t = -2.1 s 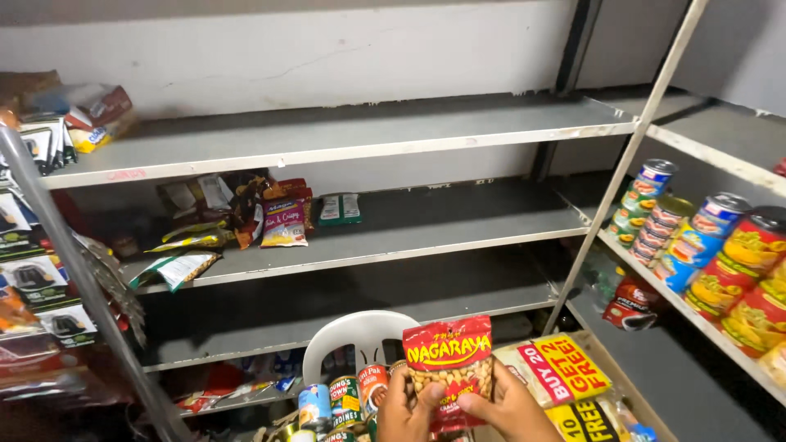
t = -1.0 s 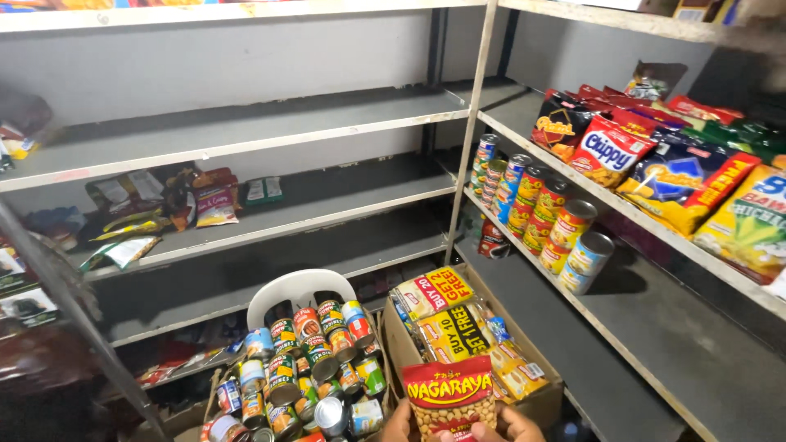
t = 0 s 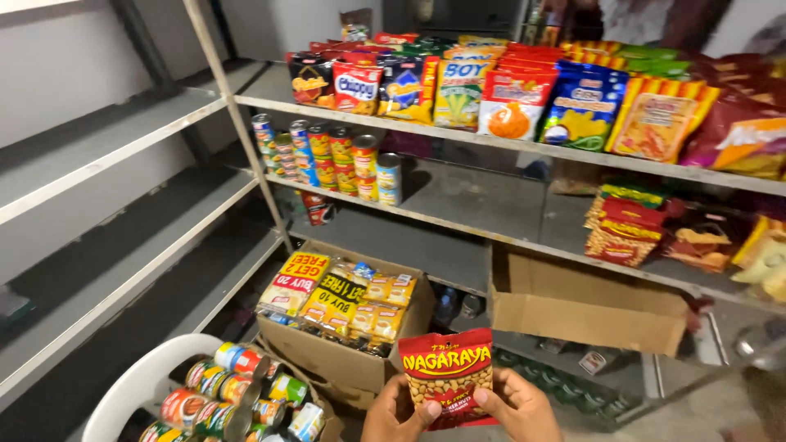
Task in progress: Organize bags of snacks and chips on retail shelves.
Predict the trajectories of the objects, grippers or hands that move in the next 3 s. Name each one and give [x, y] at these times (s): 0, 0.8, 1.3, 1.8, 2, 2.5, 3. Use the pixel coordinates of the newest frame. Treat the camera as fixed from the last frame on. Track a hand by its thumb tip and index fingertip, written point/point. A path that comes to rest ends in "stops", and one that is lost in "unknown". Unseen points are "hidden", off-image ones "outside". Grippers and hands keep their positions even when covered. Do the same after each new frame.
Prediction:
red Nagaraya cracker nuts bag: [448, 378] [591, 375] [578, 275] [577, 214] [574, 203] [580, 193] [577, 194]
left hand: [435, 403]/[429, 374] [569, 389]/[563, 366] [560, 287]/[554, 273] [559, 221]/[551, 214] [557, 209]/[550, 203] [561, 204]/[559, 191] [559, 216]/[562, 199]
right hand: [482, 391]/[477, 374] [625, 401]/[621, 386] [599, 303]/[612, 297] [576, 247]/[594, 232] [573, 228]/[590, 215] [575, 220]/[591, 205] [574, 224]/[587, 205]

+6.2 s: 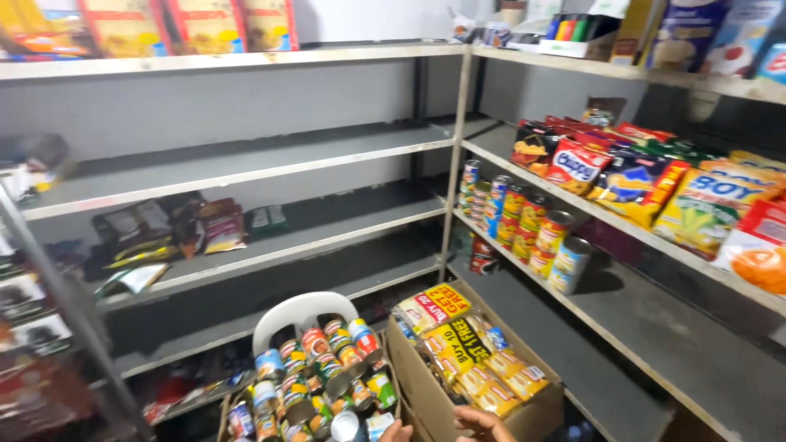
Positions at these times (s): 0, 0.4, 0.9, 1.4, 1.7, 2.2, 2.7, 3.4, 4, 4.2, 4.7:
red Nagaraya cracker nuts bag: hidden hidden [239, 215] [239, 215] [239, 215] [239, 215] [249, 228] [257, 231] [279, 229] [288, 232] [345, 268]
left hand: [401, 409]/[424, 419] [367, 439]/[346, 417] [335, 400]/[306, 379] [287, 308]/[270, 289] [273, 263]/[264, 249] [253, 232]/[248, 225] [258, 242]/[249, 232] [252, 237]/[240, 232] [292, 246]/[287, 240] [302, 256]/[297, 249] [356, 301]/[346, 286]
right hand: [464, 440]/[459, 411] [391, 412]/[390, 383] [344, 362]/[341, 337] [292, 293]/[291, 281] [276, 258]/[277, 250] [259, 227]/[259, 218] [257, 233]/[260, 219] [274, 237]/[275, 227] [302, 236]/[300, 231] [325, 237]/[321, 235] [379, 312]/[379, 289]

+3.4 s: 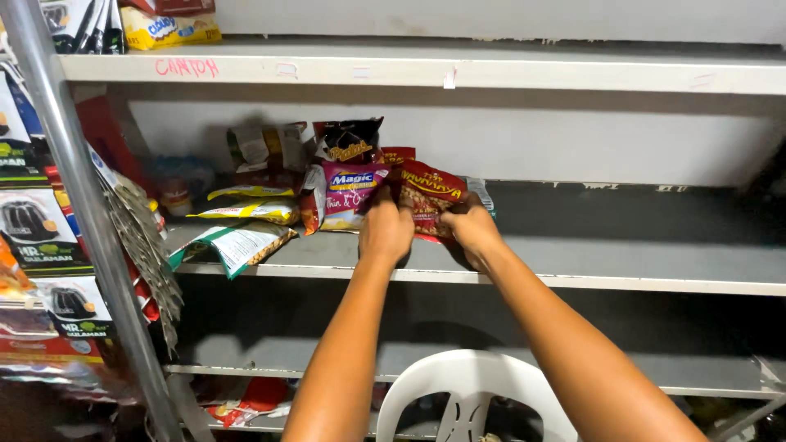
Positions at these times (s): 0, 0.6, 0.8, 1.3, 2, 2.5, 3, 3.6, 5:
left hand: [403, 206]/[385, 190] [501, 268]/[487, 245] [559, 339]/[537, 299] unknown
right hand: [440, 218]/[447, 199] [543, 251]/[530, 234] [664, 297]/[628, 276] unknown

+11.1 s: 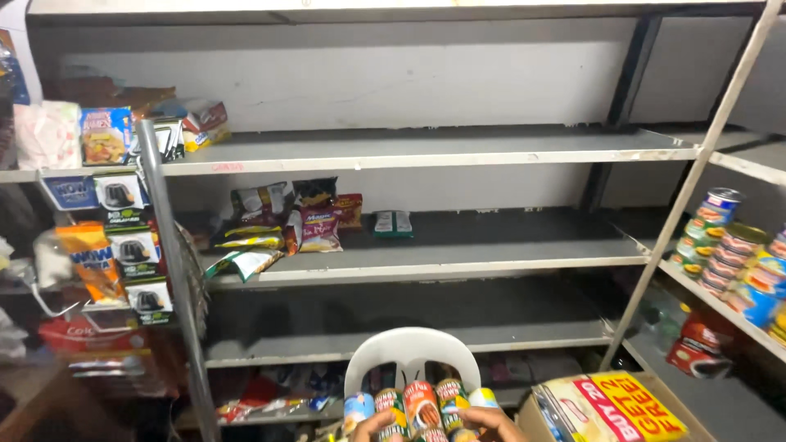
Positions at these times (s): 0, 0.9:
left hand: [397, 415]/[387, 398] [384, 246]/[380, 232]
right hand: [470, 437]/[467, 412] [421, 249]/[425, 230]

